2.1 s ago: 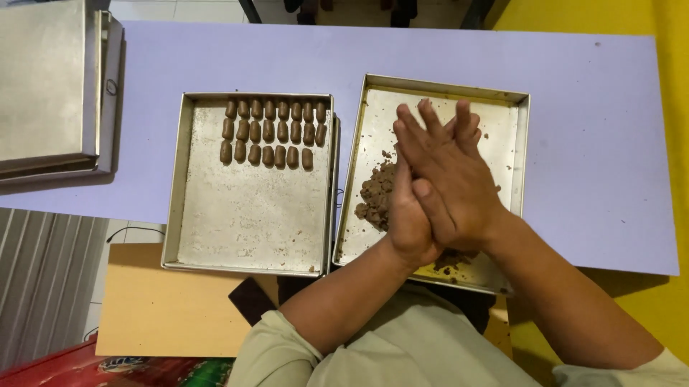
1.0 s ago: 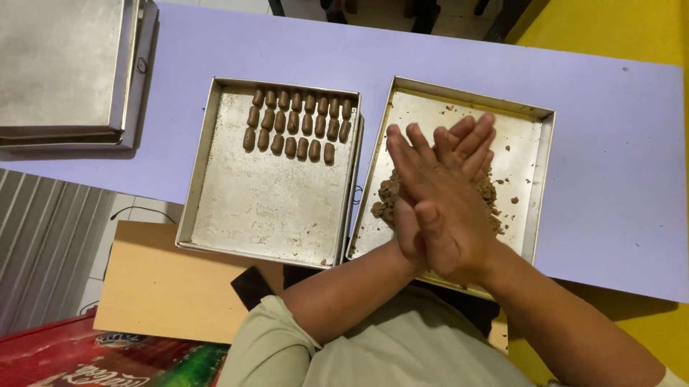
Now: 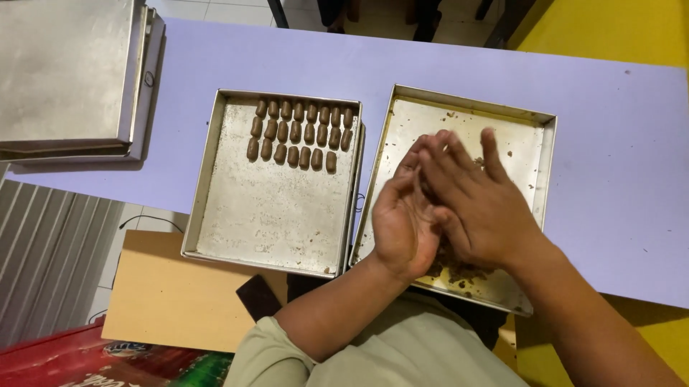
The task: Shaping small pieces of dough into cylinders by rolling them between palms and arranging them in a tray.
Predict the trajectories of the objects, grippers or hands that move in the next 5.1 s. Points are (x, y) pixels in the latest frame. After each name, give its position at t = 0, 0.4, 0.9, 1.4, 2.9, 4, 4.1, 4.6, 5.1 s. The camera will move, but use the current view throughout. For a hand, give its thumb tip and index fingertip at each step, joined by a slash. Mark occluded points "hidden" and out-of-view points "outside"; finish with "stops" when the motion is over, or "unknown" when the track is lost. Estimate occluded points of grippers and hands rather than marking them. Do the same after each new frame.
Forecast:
small brown dough cylinder: hidden hidden hidden (445, 192) hidden (451, 217) (454, 219) (440, 178) (334, 163)
left hand: (416, 171)/(433, 137) (367, 162)/(418, 124) (372, 157)/(439, 122) (384, 152)/(448, 121) (370, 165)/(426, 133) (413, 153)/(487, 146) (418, 155)/(486, 147) (407, 238)/(450, 246) (419, 280)/(452, 312)
right hand: (434, 210)/(421, 153) (425, 278)/(398, 242) (443, 251)/(418, 213) (478, 170)/(464, 108) (442, 230)/(428, 187) (453, 235)/(441, 195) (455, 236)/(441, 197) (440, 204)/(438, 155) (332, 179)/(338, 153)

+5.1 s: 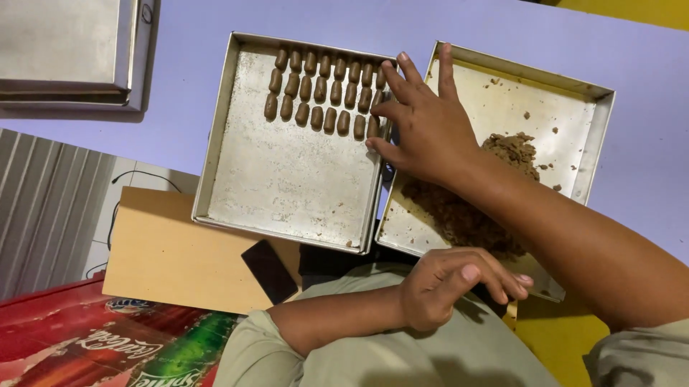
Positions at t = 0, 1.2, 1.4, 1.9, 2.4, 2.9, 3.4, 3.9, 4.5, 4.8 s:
left hand: (476, 266)/(506, 300) (502, 350)/(528, 361) (507, 355)/(531, 360) (507, 359)/(525, 357) (492, 318)/(536, 324) (489, 309)/(535, 325) (483, 304)/(527, 331) (419, 269)/(441, 239) (304, 104)/(292, 63) (316, 101)/(295, 54)
right hand: (367, 145)/(373, 116) (390, 97)/(398, 91) (365, 142)/(380, 115) (367, 142)/(383, 114) (366, 146)/(378, 103) (374, 120)/(385, 99) (380, 110)/(386, 90) (462, 112)/(469, 73) (592, 186)/(592, 173) (579, 188)/(574, 178)

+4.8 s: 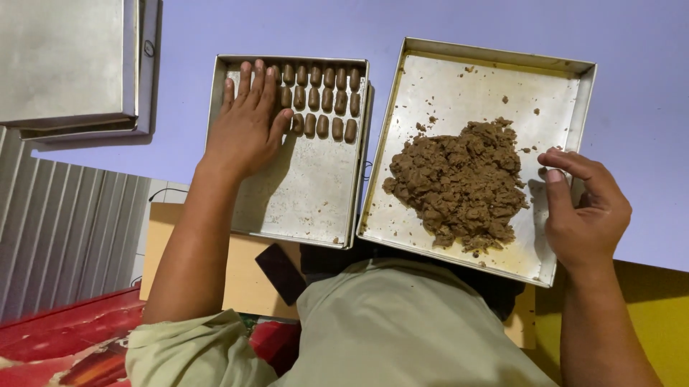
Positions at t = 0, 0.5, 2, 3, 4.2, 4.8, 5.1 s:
left hand: (291, 110)/(271, 69) (313, 113)/(299, 70) (379, 162)/(367, 96) (492, 247)/(507, 223) (476, 232)/(476, 212) (462, 216)/(467, 212) (480, 176)/(487, 157)
right hand: (555, 170)/(549, 159) (548, 170)/(542, 160) (529, 141)/(519, 113) (511, 139)/(505, 127) (472, 80)/(456, 69) (461, 88)/(459, 79) (513, 84)/(480, 92)

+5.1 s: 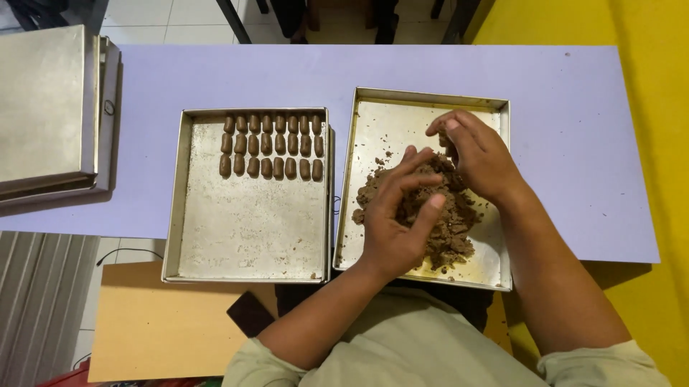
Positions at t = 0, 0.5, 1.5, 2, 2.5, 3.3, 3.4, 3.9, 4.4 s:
small brown dough lump: (446, 141) (439, 148) (422, 164) (411, 168) (403, 167) hidden hidden hidden hidden
left hand: (437, 197)/(440, 181) (410, 172)/(419, 138) (434, 183)/(415, 153) (411, 174)/(404, 155) (411, 174)/(402, 152) (334, 185)/(411, 132) (344, 194)/(414, 143) (363, 209)/(398, 151) (427, 196)/(436, 174)
right hand: (451, 120)/(426, 128) (435, 181)/(429, 158) (432, 173)/(434, 165) (433, 171)/(424, 166) (439, 170)/(440, 164) (393, 259)/(356, 212) (402, 253)/(364, 197) (405, 251)/(362, 195) (432, 166)/(414, 116)

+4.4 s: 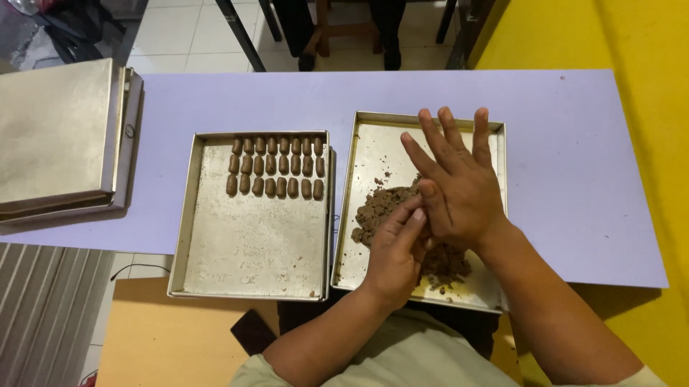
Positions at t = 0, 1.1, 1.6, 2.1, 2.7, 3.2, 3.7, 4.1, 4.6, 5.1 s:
small brown dough lump: hidden hidden hidden hidden hidden (418, 216) (420, 219) (414, 215) (418, 213) (436, 219)
left hand: (421, 214)/(430, 192) (380, 214)/(422, 170) (364, 217)/(419, 187) (432, 247)/(442, 225) (386, 205)/(395, 178) (429, 232)/(420, 203) (431, 225)/(426, 206) (413, 213)/(418, 199) (418, 218)/(420, 202) (419, 225)/(425, 190)
right hand: (421, 185)/(403, 138) (368, 300)/(333, 244) (384, 300)/(335, 242) (418, 237)/(392, 174) (405, 225)/(397, 206) (426, 226)/(425, 214) (430, 226)/(428, 218) (444, 209)/(443, 198) (432, 213)/(431, 210) (439, 186)/(420, 153)

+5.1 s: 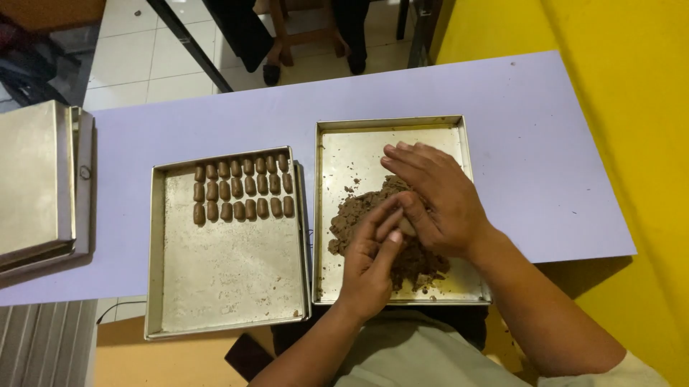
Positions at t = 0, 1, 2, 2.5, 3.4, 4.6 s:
left hand: (392, 234)/(394, 197) (336, 214)/(377, 175) (378, 229)/(411, 202) (346, 246)/(376, 191) (363, 240)/(381, 197) (296, 215)/(333, 171)
right hand: (404, 193)/(381, 162) (364, 311)/(329, 255) (361, 272)/(327, 210) (363, 297)/(321, 239) (345, 286)/(314, 223) (370, 268)/(342, 231)

